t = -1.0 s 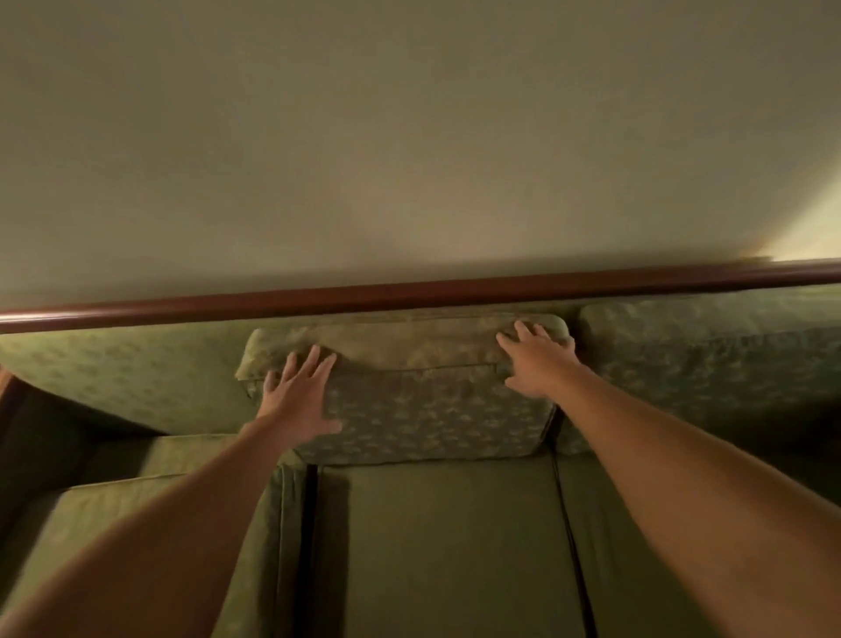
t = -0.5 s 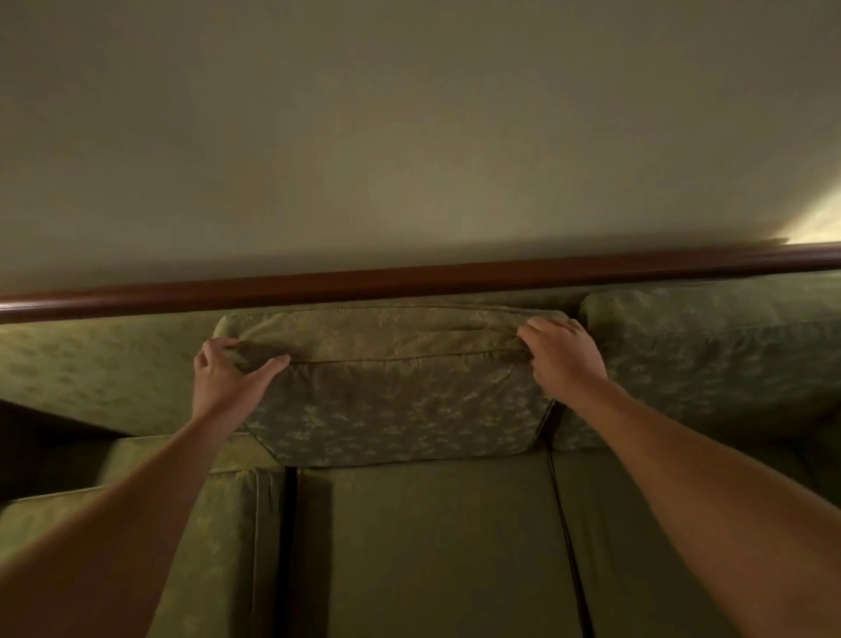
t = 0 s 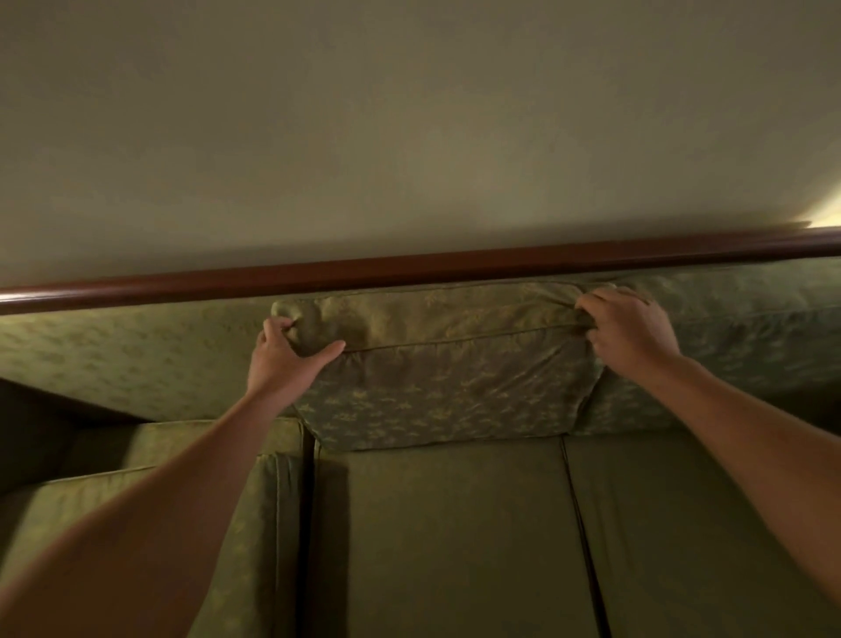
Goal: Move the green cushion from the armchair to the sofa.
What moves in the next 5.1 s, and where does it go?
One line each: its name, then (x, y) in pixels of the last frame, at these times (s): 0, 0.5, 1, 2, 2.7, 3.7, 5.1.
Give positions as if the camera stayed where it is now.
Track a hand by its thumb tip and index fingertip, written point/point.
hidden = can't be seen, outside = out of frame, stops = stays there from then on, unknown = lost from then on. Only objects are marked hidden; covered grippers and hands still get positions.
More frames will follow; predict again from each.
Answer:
green patterned cushion: (158, 553) (158, 553) (158, 553) (158, 553) outside outside (91, 392)
left hand: (344, 340)/(292, 321) (368, 364)/(342, 314) (326, 414)/(284, 348) outside outside outside outside
right hand: (597, 335)/(584, 312) (552, 362)/(571, 311) (507, 400)/(505, 345) outside/(205, 637) outside (19, 529)/(94, 462) (159, 404)/(163, 337)

